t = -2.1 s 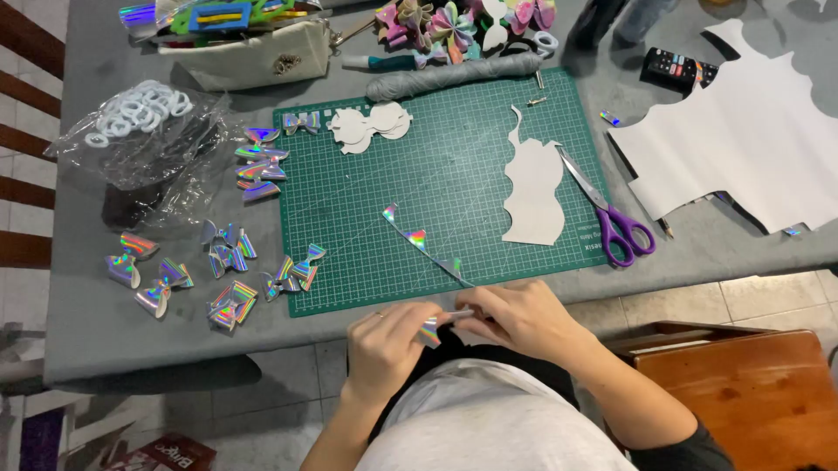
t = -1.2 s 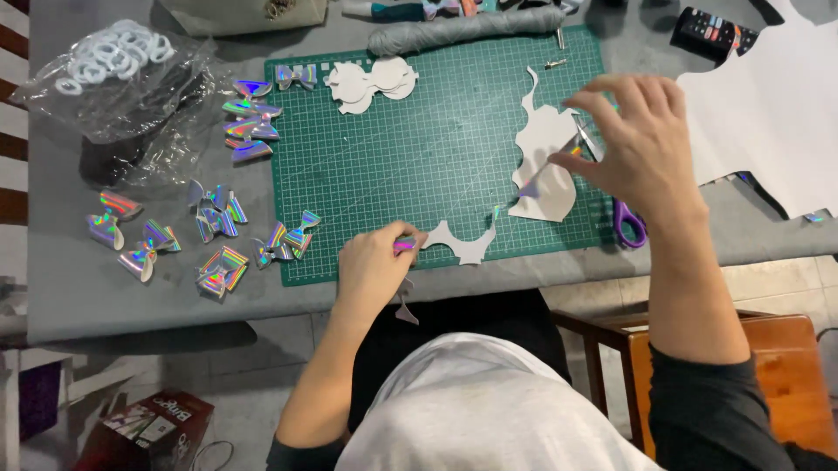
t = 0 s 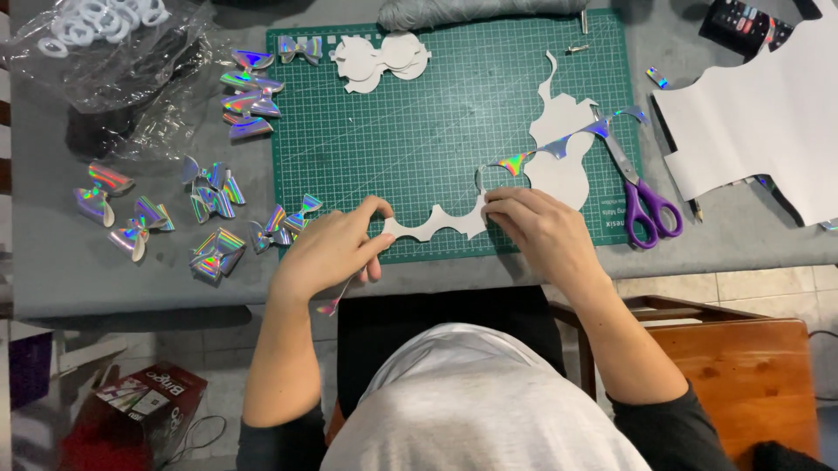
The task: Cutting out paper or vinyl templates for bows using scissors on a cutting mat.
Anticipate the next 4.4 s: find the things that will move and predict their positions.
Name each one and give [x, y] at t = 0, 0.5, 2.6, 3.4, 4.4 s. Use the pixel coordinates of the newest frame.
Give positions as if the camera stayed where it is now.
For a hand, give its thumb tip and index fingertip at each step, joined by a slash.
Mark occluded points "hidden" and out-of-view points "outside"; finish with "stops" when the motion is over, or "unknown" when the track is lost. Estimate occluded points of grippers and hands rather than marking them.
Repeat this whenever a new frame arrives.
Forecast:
scalloped holographic vinyl strip with white back: [469, 225] [475, 229] [486, 237] stops
large white vinyl sheet: [770, 120] [770, 120] [770, 120] [770, 120] outside
left hand: [393, 236]/[389, 224] [404, 227]/[396, 207] [436, 281]/[427, 284] [439, 282]/[394, 296] [434, 285]/[394, 300]

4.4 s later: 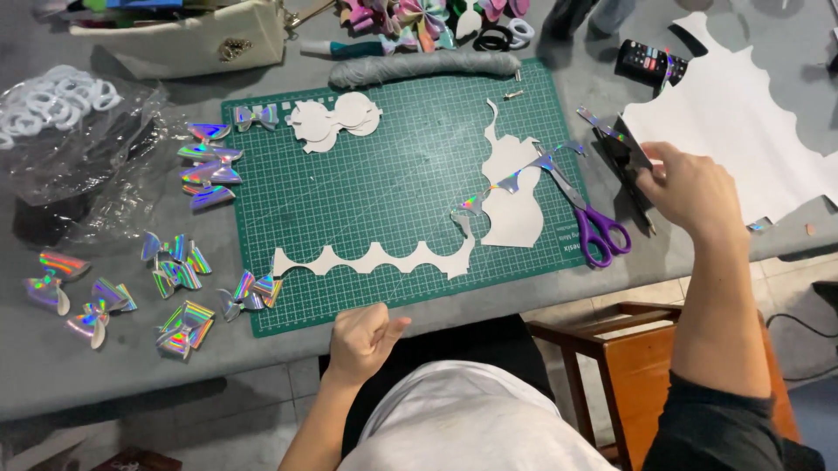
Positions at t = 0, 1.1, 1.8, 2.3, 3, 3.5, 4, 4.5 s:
blue rectangular template: hidden hidden hidden hidden [279, 16] [468, 246] [445, 253] [443, 250]
large white vinyl sheet: [736, 124] [672, 141] stops
left hand: [410, 315]/[372, 336] [414, 314]/[381, 328] [417, 297]/[390, 320] [411, 300]/[384, 328] [405, 293]/[377, 321] [407, 271]/[383, 272] [439, 269]/[429, 231] [432, 267]/[420, 235]
right hand: [647, 165]/[648, 146] [417, 452]/[419, 438] unknown

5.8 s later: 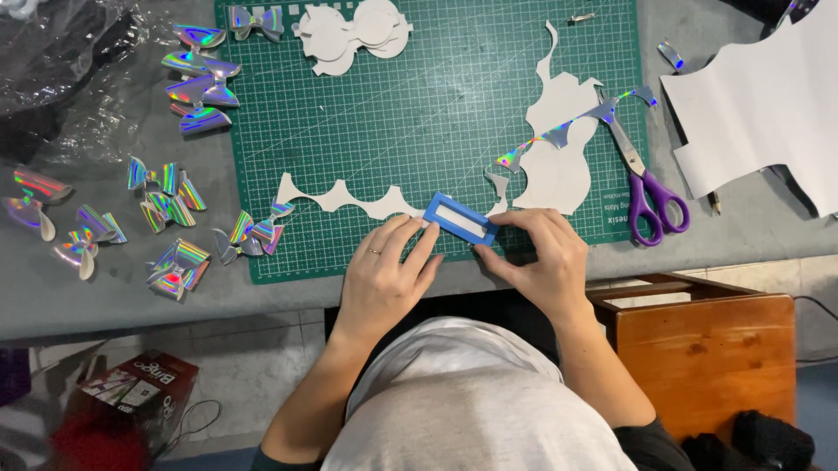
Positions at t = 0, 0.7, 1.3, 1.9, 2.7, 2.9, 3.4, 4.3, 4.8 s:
black pencil: [683, 140] [683, 140] [683, 140] [698, 142] [793, 260] [675, 227] [572, 277] [519, 246] [570, 240]
left hand: [437, 257]/[436, 227] [454, 235]/[451, 198] [462, 245]/[466, 215] [465, 249]/[466, 218] [464, 248]/[465, 216] [464, 249]/[464, 217] [461, 245]/[463, 214] [462, 237]/[461, 212] [464, 244]/[465, 211]
right hand: [481, 241]/[502, 220] [482, 240]/[502, 221] [484, 250]/[503, 221] [727, 209]/[762, 197] [687, 277]/[701, 261] [591, 239]/[595, 232] [507, 243]/[533, 243] [456, 223]/[477, 221] [504, 239]/[523, 231]

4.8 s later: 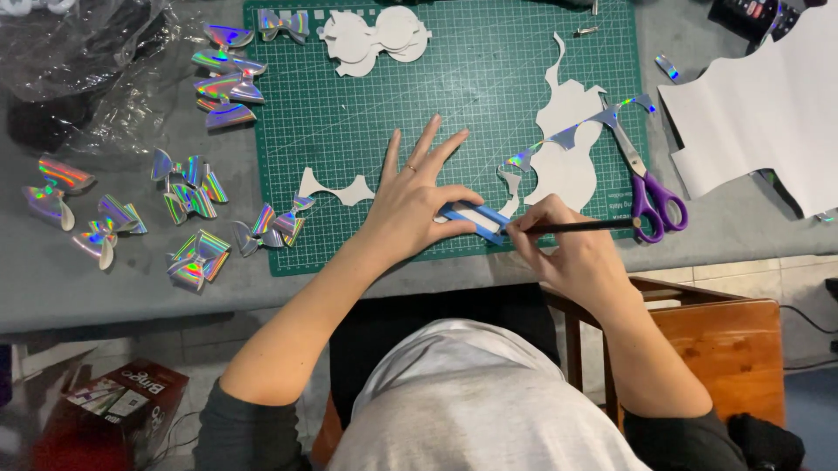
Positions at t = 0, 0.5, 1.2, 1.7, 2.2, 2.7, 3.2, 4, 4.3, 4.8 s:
scalloped holographic vinyl strip with white back: [483, 222] [483, 222] [483, 222] [490, 219] [489, 218] [486, 224] [486, 228] [496, 234] [495, 243] [478, 214]
blue rectangular template: [477, 220] [475, 218] [493, 122] [490, 107] stops
black pencil: [576, 226] [578, 204] [724, 153] stops
purple-handled scissors: [642, 177] [642, 177] [642, 177] [649, 171] [650, 167] [672, 175] [528, 174] [592, 196] [593, 201] [545, 298]
left hand: [473, 240]/[474, 209] [473, 239]/[475, 210] [493, 141]/[493, 111] [419, 203]/[415, 157] [411, 209]/[404, 177] [409, 202]/[408, 188] [458, 287]/[466, 253] [476, 237]/[476, 201] [474, 243]/[484, 227] [464, 223]/[468, 216]
right hand: [512, 233]/[530, 224] [532, 219]/[544, 200] [691, 215]/[700, 210] [653, 221]/[674, 183] [647, 212]/[677, 169] [637, 193]/[664, 186] [512, 202]/[532, 187] [538, 230]/[565, 215] [537, 231]/[569, 220] [525, 340]/[534, 317]

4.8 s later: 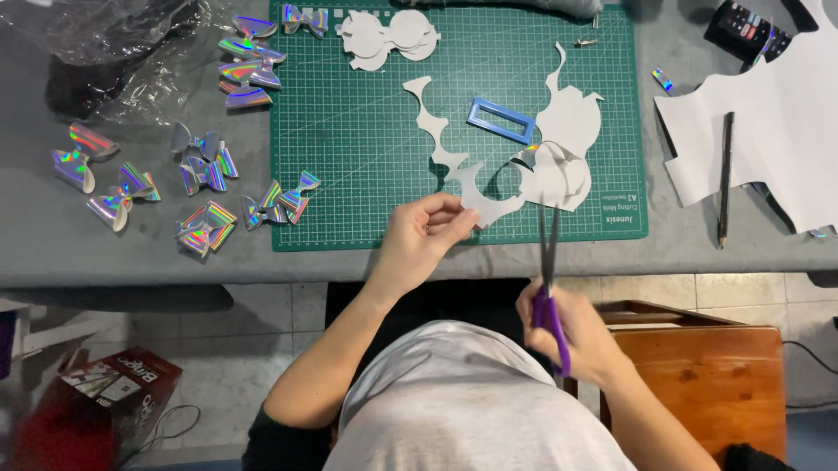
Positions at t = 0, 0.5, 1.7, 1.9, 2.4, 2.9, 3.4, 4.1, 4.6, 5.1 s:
purple-handled scissors: [546, 293] [503, 287] stops
left hand: [472, 217]/[477, 212] [478, 227]/[479, 228] [481, 230]/[481, 228] [483, 231]/[481, 229] [485, 232]/[482, 233] [484, 226]/[482, 225] stops
right hand: [524, 333]/[535, 316] [485, 325]/[501, 314] [479, 318]/[502, 316] [478, 319]/[502, 316] [479, 319]/[506, 318] [478, 322]/[503, 314] [477, 319]/[503, 313] [476, 320]/[502, 318] [478, 321]/[504, 316] [479, 318]/[505, 312]

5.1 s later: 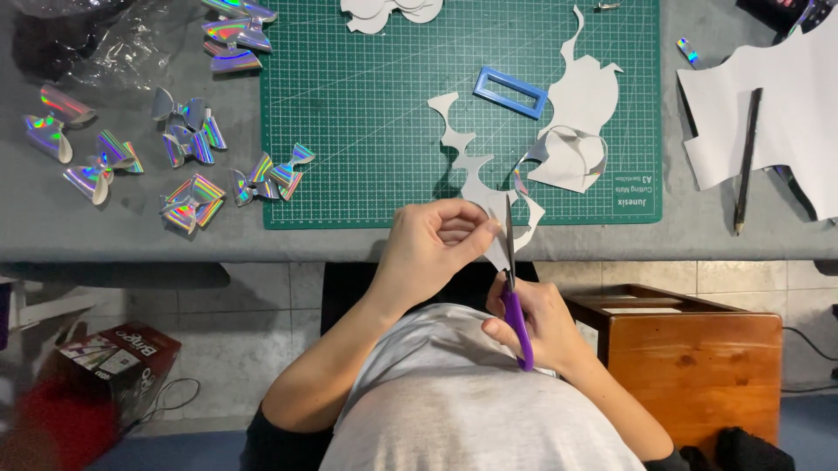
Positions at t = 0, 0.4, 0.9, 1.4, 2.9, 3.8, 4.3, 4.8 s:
scalloped holographic vinyl strip with white back: [498, 220] [498, 218] [497, 219] [497, 219] [496, 221] [497, 232] [499, 235] [496, 240]
left hand: [494, 227]/[491, 229] [494, 226]/[492, 229] [487, 224]/[488, 219] [486, 220]/[486, 212] [495, 228]/[491, 233] [493, 222]/[490, 229] [497, 223]/[492, 231] [494, 226]/[484, 235]
right hand: [480, 326]/[507, 315] [480, 323]/[506, 317] [480, 325]/[509, 321] [479, 327]/[507, 320] [476, 322]/[503, 310] [475, 320]/[502, 309] [475, 314]/[501, 305] [472, 310]/[498, 298]

